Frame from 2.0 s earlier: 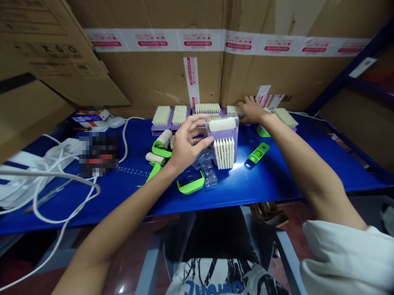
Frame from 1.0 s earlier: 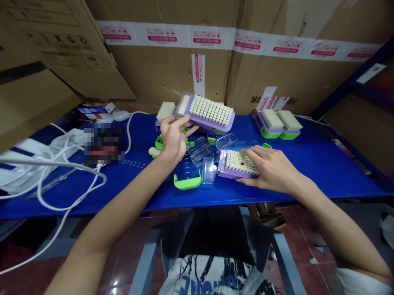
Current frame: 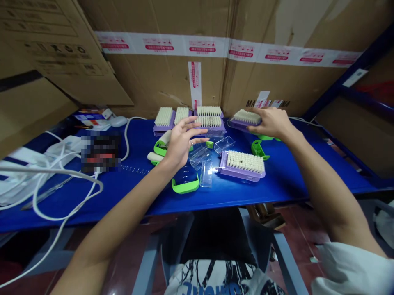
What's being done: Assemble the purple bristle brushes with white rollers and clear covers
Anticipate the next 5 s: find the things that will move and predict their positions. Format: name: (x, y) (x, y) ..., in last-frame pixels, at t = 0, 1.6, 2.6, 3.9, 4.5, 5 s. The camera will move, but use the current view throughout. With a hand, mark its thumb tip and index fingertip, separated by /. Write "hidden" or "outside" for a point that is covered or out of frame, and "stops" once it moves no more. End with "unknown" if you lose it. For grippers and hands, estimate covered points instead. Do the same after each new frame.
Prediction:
purple bristle brush: (246, 120) (238, 117) stops
purple bristle brush: (243, 166) (243, 166) (243, 166) (177, 97) (162, 90) (175, 98)
green plastic holder with spring: (186, 185) (186, 185) (186, 185) (181, 186) (235, 128) (253, 116)
left hand: (203, 129)/(198, 118) (190, 124)/(187, 118) (201, 133)/(202, 130) (174, 108)/(170, 107) (152, 97)/(152, 102) (167, 106)/(166, 106)

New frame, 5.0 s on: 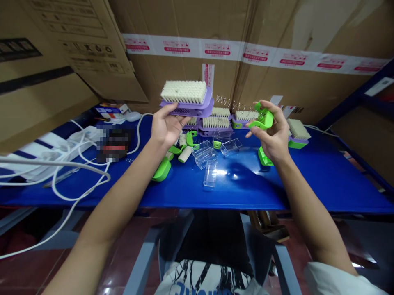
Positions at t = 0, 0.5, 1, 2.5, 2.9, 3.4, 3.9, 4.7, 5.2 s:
purple bristle brush: (186, 97) (190, 97) (214, 117) (226, 127) (202, 114) (177, 106) (188, 123) (204, 146) (195, 153)
green plastic holder with spring: (262, 119) (255, 123) (245, 130) (240, 148) (208, 144) (191, 129) hidden hidden hidden
white roller with green ends: (185, 154) (185, 154) (185, 154) (185, 154) (185, 154) (185, 154) (201, 142) (247, 107) (221, 138)
left hand: (178, 104)/(177, 104) (183, 104)/(183, 107) (208, 125)/(196, 101) (220, 142)/(202, 109) (194, 111)/(186, 94) (156, 83)/(180, 84) unknown
right hand: (248, 128)/(259, 94) (243, 133)/(247, 106) (232, 141)/(241, 104) (229, 154)/(242, 112) (225, 153)/(230, 116) (223, 147)/(213, 147) (177, 155)/(179, 158) (247, 110)/(248, 92) (220, 139)/(215, 126)

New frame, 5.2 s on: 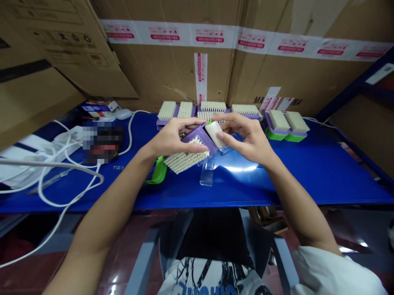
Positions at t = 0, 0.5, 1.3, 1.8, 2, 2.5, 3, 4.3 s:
purple bristle brush: (190, 152) (192, 154) (196, 152) (193, 154) (193, 154) (194, 154) (194, 153) (198, 153)
white roller with green ends: (216, 134) (215, 135) (219, 130) (218, 129) (217, 132) (214, 138) (210, 133) (204, 130)
left hand: (208, 153)/(212, 127) (210, 153)/(209, 133) (213, 152)/(209, 128) (209, 132)/(203, 122) (205, 128)/(199, 127) (207, 118)/(191, 136) (198, 118)/(188, 137) (206, 130)/(210, 125)
right hand: (215, 136)/(210, 121) (215, 137)/(207, 123) (214, 137)/(208, 120) (213, 138)/(206, 120) (212, 141)/(203, 124) (209, 145)/(201, 129) (209, 138)/(203, 128) (203, 143)/(220, 127)

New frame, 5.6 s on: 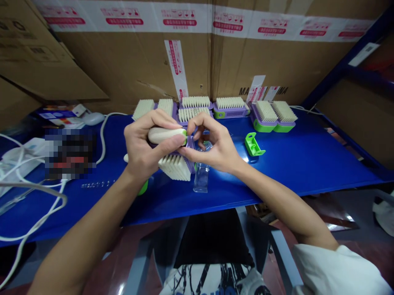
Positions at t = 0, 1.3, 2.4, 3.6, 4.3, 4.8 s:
purple bristle brush: (176, 161) (131, 169) (148, 170) (203, 123) (235, 117) (233, 117)
green plastic holder with spring: hidden hidden hidden (177, 135) (223, 128) (221, 127)
white roller with green ends: (167, 137) (181, 127) (190, 127) hidden hidden hidden
clear plastic cover: (201, 178) (201, 178) (187, 125) hidden hidden hidden
left hand: (188, 141)/(180, 132) (180, 138)/(185, 120) (192, 170)/(197, 124) (176, 127)/(184, 116) (175, 128)/(178, 111) (176, 128)/(177, 114)
right hand: (176, 150)/(187, 137) (198, 188)/(199, 178) (179, 139)/(179, 127) (210, 140)/(211, 93) (235, 125)/(248, 102) (233, 125)/(246, 109)

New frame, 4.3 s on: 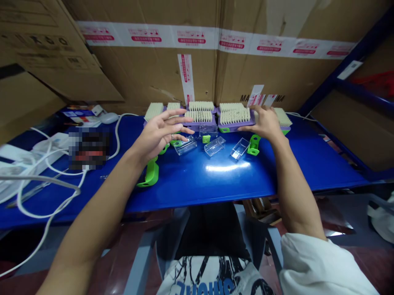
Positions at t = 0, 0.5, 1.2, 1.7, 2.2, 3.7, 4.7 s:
purple bristle brush: (200, 119) (200, 119) (200, 119) (200, 119) (196, 117) (160, 105) (204, 164)
small green plate with spring: (206, 139) (206, 139) (206, 139) (206, 139) (206, 139) hidden (198, 128)
left hand: (185, 127)/(187, 112) (186, 127)/(186, 115) (184, 126)/(184, 115) (153, 119)/(154, 117) (171, 130)/(172, 124) (158, 128)/(128, 61) (155, 96)/(155, 105)
right hand: (236, 127)/(248, 107) (234, 127)/(246, 114) (262, 134)/(280, 109) (212, 114)/(210, 109) (191, 126)/(188, 110) (165, 113)/(166, 94) (204, 129)/(195, 124)

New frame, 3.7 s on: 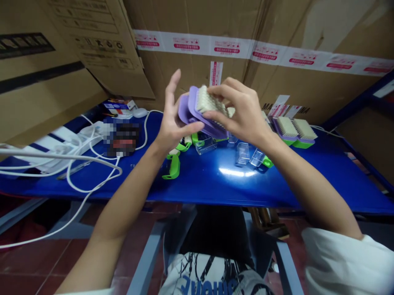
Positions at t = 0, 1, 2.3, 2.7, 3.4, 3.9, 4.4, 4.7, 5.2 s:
purple bristle brush: (206, 111) (226, 167) stops
green plastic holder: (267, 162) (267, 162) (296, 144) (227, 139) (229, 143) stops
small green plate with spring: hidden (220, 132) (206, 115) (221, 125) (229, 138) stops
left hand: (195, 129)/(179, 70) (189, 100)/(186, 107) (208, 118)/(200, 112) (216, 131)/(212, 124) (226, 151)/(225, 139) (227, 153)/(223, 141) (220, 142)/(224, 145) (220, 141)/(228, 142) (219, 141)/(230, 141)
right hand: (202, 116)/(204, 100) (225, 134)/(217, 128) (280, 155)/(283, 149) (232, 139)/(231, 137) (236, 143)/(234, 136) (233, 147)/(230, 142) (233, 144)/(228, 137) (233, 143)/(227, 142) (232, 143)/(226, 137)

